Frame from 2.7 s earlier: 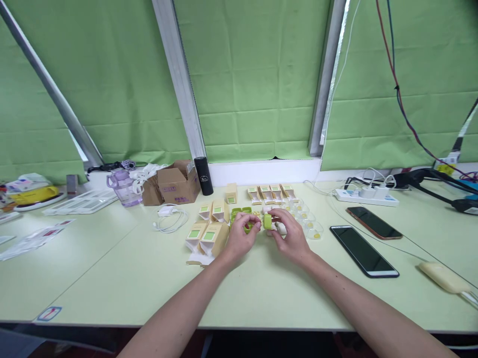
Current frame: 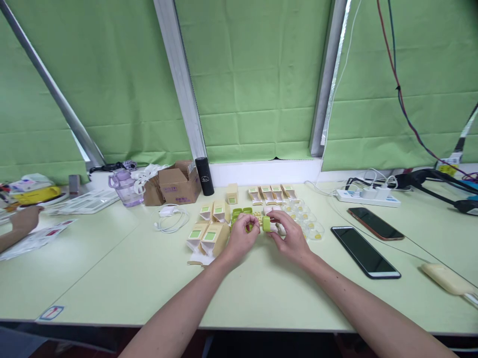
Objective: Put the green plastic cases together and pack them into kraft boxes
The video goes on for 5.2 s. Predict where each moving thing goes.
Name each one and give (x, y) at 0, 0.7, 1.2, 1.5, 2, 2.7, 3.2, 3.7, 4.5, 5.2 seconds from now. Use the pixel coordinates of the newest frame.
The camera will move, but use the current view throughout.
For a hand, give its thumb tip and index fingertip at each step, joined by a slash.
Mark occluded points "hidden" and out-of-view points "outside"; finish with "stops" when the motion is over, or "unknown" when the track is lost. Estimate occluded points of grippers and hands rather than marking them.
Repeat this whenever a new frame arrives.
small yellow plastic ring: (260, 224) (260, 224) (264, 221) hidden hidden hidden hidden hidden (267, 212) (259, 222)
left hand: (258, 223)/(258, 227) (257, 223)/(256, 227) (250, 218)/(251, 219) (258, 227)/(259, 214) (263, 231)/(263, 216) stops
right hand: (271, 230)/(266, 217) (272, 230)/(266, 217) (274, 229)/(268, 213) (274, 229)/(266, 211) (273, 230)/(265, 223) (273, 230)/(262, 224) (273, 229)/(263, 224) (273, 229)/(262, 224) (276, 219)/(273, 220) (277, 218)/(272, 223)

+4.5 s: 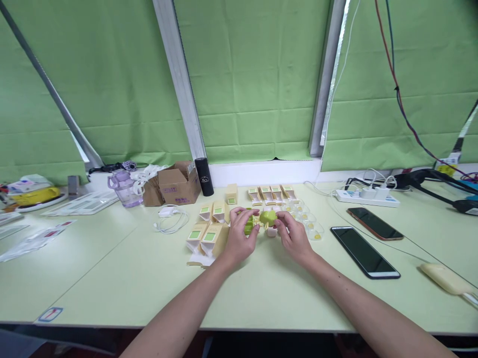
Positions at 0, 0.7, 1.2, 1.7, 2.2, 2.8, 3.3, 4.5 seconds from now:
green plastic case lid: (268, 217) (262, 222) (256, 216) (255, 217) (255, 218) (253, 217) (255, 218) (256, 221)
small yellow plastic ring: (267, 213) (259, 222) (251, 215) hidden hidden hidden hidden hidden
white plastic insert: (271, 233) (271, 233) (271, 233) (271, 230) (271, 229) (274, 218) (275, 215) (272, 220)
left hand: (258, 224)/(260, 213) (260, 228)/(263, 214) (260, 225)/(258, 208) (261, 226)/(252, 210) (261, 229)/(251, 211) (259, 227)/(248, 212) (258, 229)/(251, 212) (257, 231)/(255, 215)
right hand: (276, 219)/(272, 221) (276, 218)/(271, 224) (280, 225)/(274, 223) (275, 235)/(270, 226) (275, 234)/(270, 230) (275, 217)/(274, 215) (279, 214)/(276, 214) (272, 225)/(268, 215)

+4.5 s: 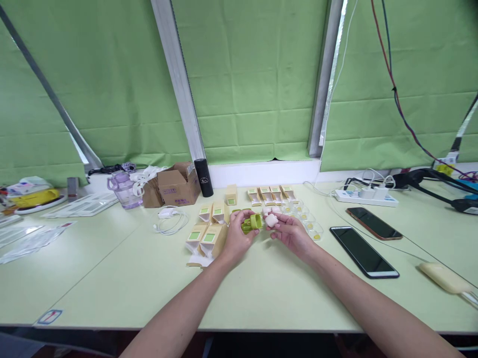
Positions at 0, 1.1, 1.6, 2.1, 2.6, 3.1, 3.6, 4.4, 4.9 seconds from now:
left hand: (257, 231)/(255, 215) (261, 234)/(261, 219) (262, 234)/(262, 218) (264, 235)/(261, 220) (264, 228)/(260, 210) (262, 227)/(262, 211) (261, 221)/(260, 208) (266, 224)/(265, 215) (267, 223)/(264, 213)
right hand: (272, 225)/(268, 215) (268, 223)/(268, 222) (268, 223)/(265, 215) (268, 222)/(263, 216) (269, 219)/(268, 215) (267, 224)/(270, 220) (264, 226)/(268, 223) (265, 230)/(259, 220) (266, 228)/(261, 220)

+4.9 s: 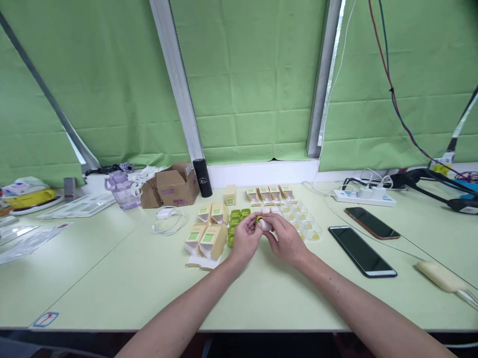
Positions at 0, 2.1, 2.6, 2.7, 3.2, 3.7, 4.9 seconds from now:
white plastic insert: (265, 225) (264, 226) (265, 225) (265, 225) (264, 222) (269, 214) hidden
right hand: (265, 229)/(260, 221) (268, 230)/(261, 222) (268, 231)/(261, 220) (266, 232)/(262, 217) (269, 228)/(266, 216) (272, 218)/(270, 213) (275, 214)/(270, 223)

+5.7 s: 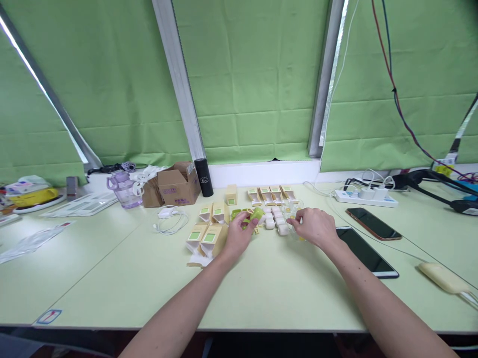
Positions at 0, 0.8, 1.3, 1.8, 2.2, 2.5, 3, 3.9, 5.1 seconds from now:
clear plastic case shell: (299, 233) (283, 238) (274, 241) (269, 242) (267, 230) (269, 221) (271, 219) (267, 225) (267, 227)
left hand: (260, 216)/(258, 218) (249, 209)/(252, 223) (248, 209)/(252, 223) (249, 209)/(251, 224) (249, 209)/(252, 221) (248, 210)/(251, 222) (248, 209)/(251, 224) (253, 212)/(254, 220) (260, 216)/(260, 222)
right hand: (291, 220)/(298, 227) (293, 239)/(292, 237) (279, 243)/(280, 244) (276, 251)/(267, 231) (265, 238)/(262, 222) (275, 222)/(267, 211) (276, 219)/(277, 216) (275, 221)/(274, 217) (271, 229)/(268, 218)

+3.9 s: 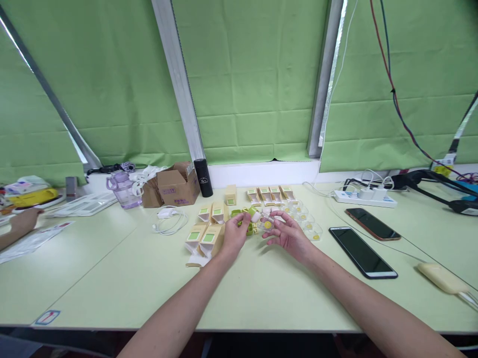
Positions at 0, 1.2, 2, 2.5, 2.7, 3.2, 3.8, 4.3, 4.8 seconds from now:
green plastic case lid: (252, 213) (258, 217) (261, 223) (261, 224) (261, 224) (264, 220) (266, 219) stops
small yellow plastic ring: hidden hidden (257, 218) (258, 218) (258, 218) (263, 214) stops
white plastic insert: (256, 217) (261, 222) hidden hidden hidden hidden (265, 225) (271, 223) hidden
left hand: (252, 212)/(253, 220) (258, 216)/(259, 222) (263, 222)/(261, 221) (265, 227)/(261, 219) (265, 227)/(260, 218) (265, 230)/(259, 215) (264, 231)/(260, 215) (263, 228)/(262, 216) (260, 225)/(258, 214)
right hand: (273, 221)/(273, 217) (269, 229)/(267, 219) (264, 234)/(264, 218) (263, 235)/(263, 219) (263, 235)/(265, 218) (267, 228)/(270, 214) (271, 224)/(270, 214) (277, 216)/(269, 211) (275, 221)/(273, 210)

